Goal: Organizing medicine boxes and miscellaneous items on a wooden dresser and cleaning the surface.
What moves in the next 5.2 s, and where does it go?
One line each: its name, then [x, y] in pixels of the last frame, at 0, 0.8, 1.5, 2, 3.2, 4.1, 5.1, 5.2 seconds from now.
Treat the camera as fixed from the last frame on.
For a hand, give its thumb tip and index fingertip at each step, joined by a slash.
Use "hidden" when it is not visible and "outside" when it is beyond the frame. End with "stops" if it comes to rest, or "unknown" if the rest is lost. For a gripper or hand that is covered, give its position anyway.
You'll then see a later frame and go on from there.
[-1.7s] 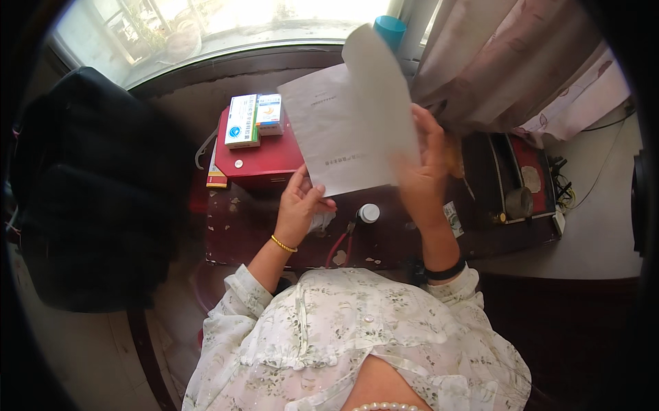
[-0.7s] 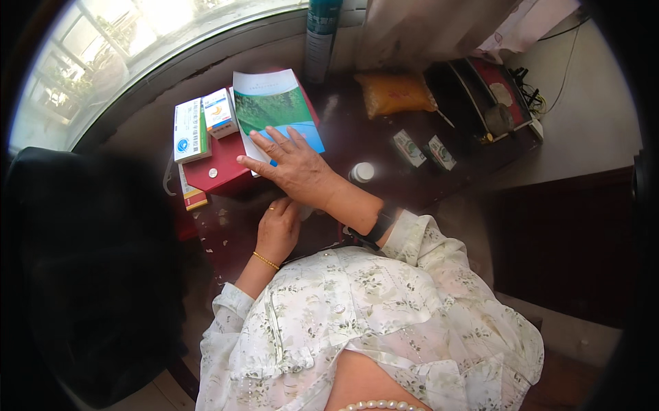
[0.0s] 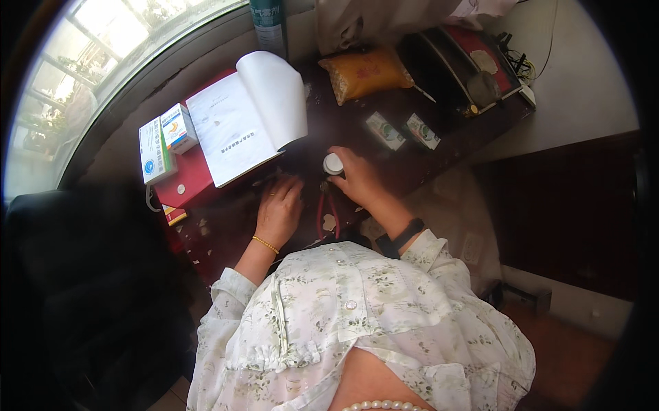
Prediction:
small dark bottle with white cap: [334, 165] [339, 149] [339, 149] [339, 149] [338, 91] [383, 51] [292, 81] [295, 85]
orange plastic food packet: [366, 74] [361, 74] [304, 57] [227, 118] stops
crumpled white wipe: [280, 183] [282, 192] [278, 189] [284, 185] [303, 107] hidden [298, 116] [306, 121]
left hand: [295, 202]/[302, 183] [289, 200]/[288, 185] [294, 195]/[294, 185] [301, 197]/[297, 183] [318, 118]/[311, 96] [369, 69]/[359, 56] [302, 125]/[286, 109] [309, 133]/[295, 115]
right hand: [332, 179]/[332, 147] [349, 83]/[339, 60] [325, 55]/[301, 30] [260, 88]/[220, 96] [339, 97]/[332, 81] [380, 66]/[379, 46] [294, 95]/[287, 72] [298, 98]/[291, 71]

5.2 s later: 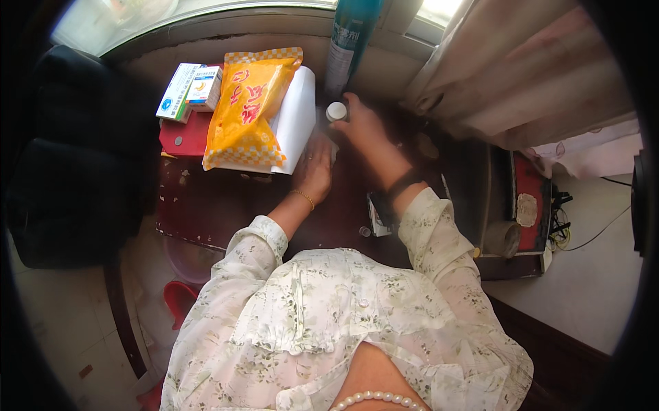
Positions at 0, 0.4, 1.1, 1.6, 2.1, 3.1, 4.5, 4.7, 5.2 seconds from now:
crumpled white wipe: [328, 150] [330, 184] [356, 201] [355, 220] [337, 231] [337, 231] [337, 231] [337, 231] [332, 219]
small green and white medicine box: [378, 217] [378, 217] [375, 201] [411, 219] [348, 199] [357, 187] [224, 188] [205, 179] [199, 169]
small green and white medicine box: [416, 234] [416, 234] [416, 234] [416, 234] [416, 234] [416, 234] [333, 203] [261, 205] [213, 172]
left hand: [325, 161]/[324, 138] [328, 198]/[332, 174] [351, 217]/[363, 198] [342, 234]/[359, 218] [341, 210]/[352, 177] [347, 193]/[345, 165] [242, 197]/[218, 175] [220, 185]/[198, 169] [214, 180]/[191, 160]
right hand: [335, 125]/[347, 97] [394, 175]/[401, 154] [372, 212]/[388, 179] [401, 231]/[429, 204] [352, 212]/[352, 184] [359, 273]/[362, 271] [338, 222]/[344, 189] [277, 213]/[258, 191] [237, 196]/[218, 185]

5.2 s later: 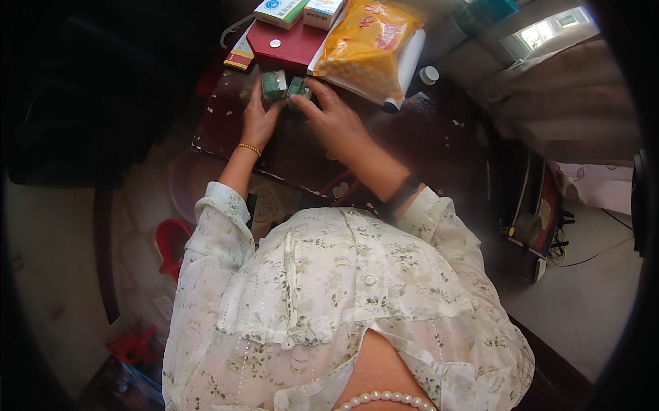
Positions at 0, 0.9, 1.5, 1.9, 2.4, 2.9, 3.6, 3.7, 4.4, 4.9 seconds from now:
crumpled white wipe: [391, 174] [387, 151] [428, 175] [414, 201] [449, 225] [468, 241] [484, 257] [483, 259] [481, 254] [480, 251]
red-handled pliers: [341, 186] [320, 165] [308, 158] [299, 154] stops
left hand: [281, 104]/[260, 76] [307, 157]/[316, 148] [331, 163]/[338, 146] [402, 200]/[419, 185] [405, 204]/[416, 188] [401, 192]/[413, 179] [395, 185]/[411, 174] [395, 185]/[412, 175] [387, 184]/[406, 174] [383, 186]/[401, 173]
right hand: [318, 122]/[303, 103] [382, 164]/[386, 139] [422, 185]/[429, 167] [405, 211]/[416, 195] [441, 231]/[453, 222] [464, 245]/[472, 237] [486, 261]/[490, 252] [486, 261]/[490, 253] [480, 258]/[485, 249] [480, 256]/[483, 246]

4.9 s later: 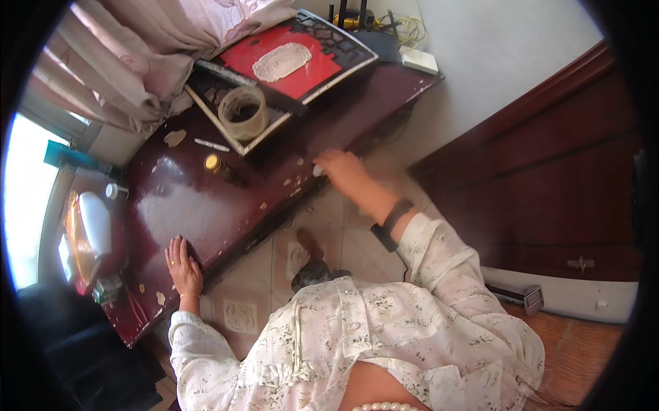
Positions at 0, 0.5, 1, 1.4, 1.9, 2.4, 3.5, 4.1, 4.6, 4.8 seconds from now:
crumpled white wipe: [319, 169] [325, 137] [352, 110] [370, 106] [395, 84] [378, 102] [321, 40] [315, 35] [309, 30] [317, 35]
left hand: [188, 256]/[182, 236] [189, 265]/[183, 244] [251, 220]/[258, 209] [361, 102]/[370, 84] [353, 85]/[343, 59] [356, 87]/[347, 59] [360, 80]/[340, 61] [362, 79]/[342, 60] unknown
right hand: [329, 169]/[318, 160] [331, 144]/[327, 127] [354, 117]/[357, 102] [364, 116]/[362, 99] [398, 91]/[397, 76] [385, 111]/[377, 97] [326, 36]/[320, 34] [317, 33]/[320, 32] [313, 30]/[309, 26] [319, 34]/[316, 31]

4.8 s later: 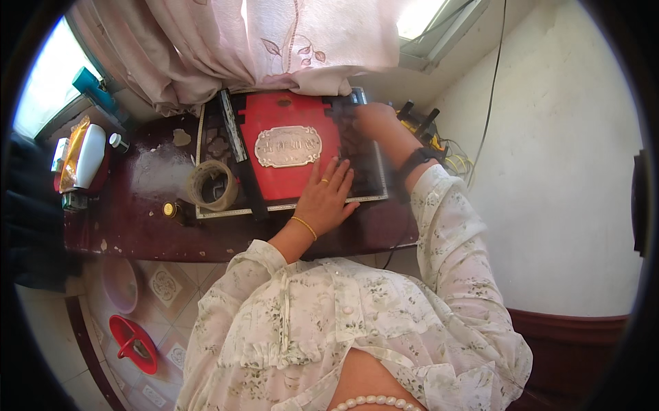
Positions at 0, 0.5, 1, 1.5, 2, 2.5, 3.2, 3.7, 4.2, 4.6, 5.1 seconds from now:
crumpled white wipe: [356, 121] [355, 113] [355, 125] [345, 112] [344, 117] [330, 144] [326, 173] [313, 182] [250, 184] [252, 183] [257, 184]
long flat black metal file: [242, 154] [242, 154] [242, 154] [242, 154] [242, 154] [242, 154] [240, 160] [246, 168] [312, 162] [360, 143] [362, 144]
right hand: [357, 122]/[359, 115] [360, 115]/[358, 109] [364, 117]/[367, 113] [347, 117]/[352, 113] [346, 115]/[352, 112] [332, 152]/[334, 144] [328, 178]/[322, 173] [318, 197]/[310, 181] [256, 237]/[247, 196] [257, 214]/[244, 195] [263, 218]/[249, 197]

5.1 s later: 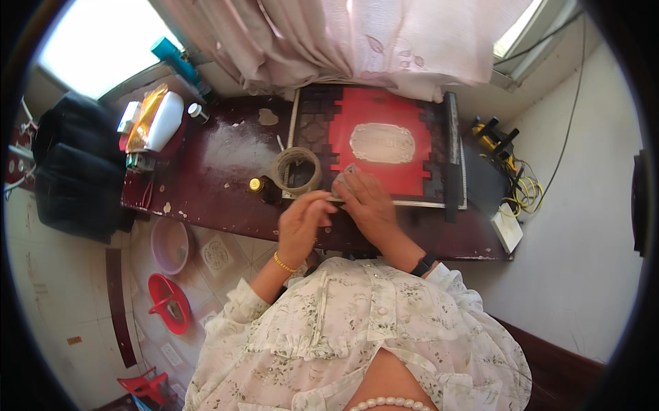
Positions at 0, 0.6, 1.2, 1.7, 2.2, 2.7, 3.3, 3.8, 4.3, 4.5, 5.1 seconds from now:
crumpled white wipe: [347, 175] [347, 172] [352, 169] [352, 168] [359, 172] [359, 166] [356, 169] [376, 87] [351, 114] [346, 148] [398, 165]
brown glass bottle with gold cap: [265, 189] [269, 192] [268, 185] [243, 125] [218, 125] [176, 132] [177, 131] [170, 131] stops
left hand: [320, 204]/[330, 197] [285, 204]/[260, 173] [280, 196]/[271, 174] [257, 137]/[246, 118] [236, 136]/[223, 120] [195, 137]/[184, 130] [189, 144]/[182, 144] [262, 185]/[260, 172] [302, 206]/[286, 177] stops
right hand: [346, 208]/[338, 186] [349, 200]/[339, 177] [353, 190]/[345, 170] [359, 188]/[348, 171] [366, 187]/[354, 169] [368, 188]/[356, 169] [368, 179]/[354, 161] [388, 90]/[379, 79] [359, 128]/[340, 118] [364, 156]/[345, 146] [411, 175]/[397, 158]

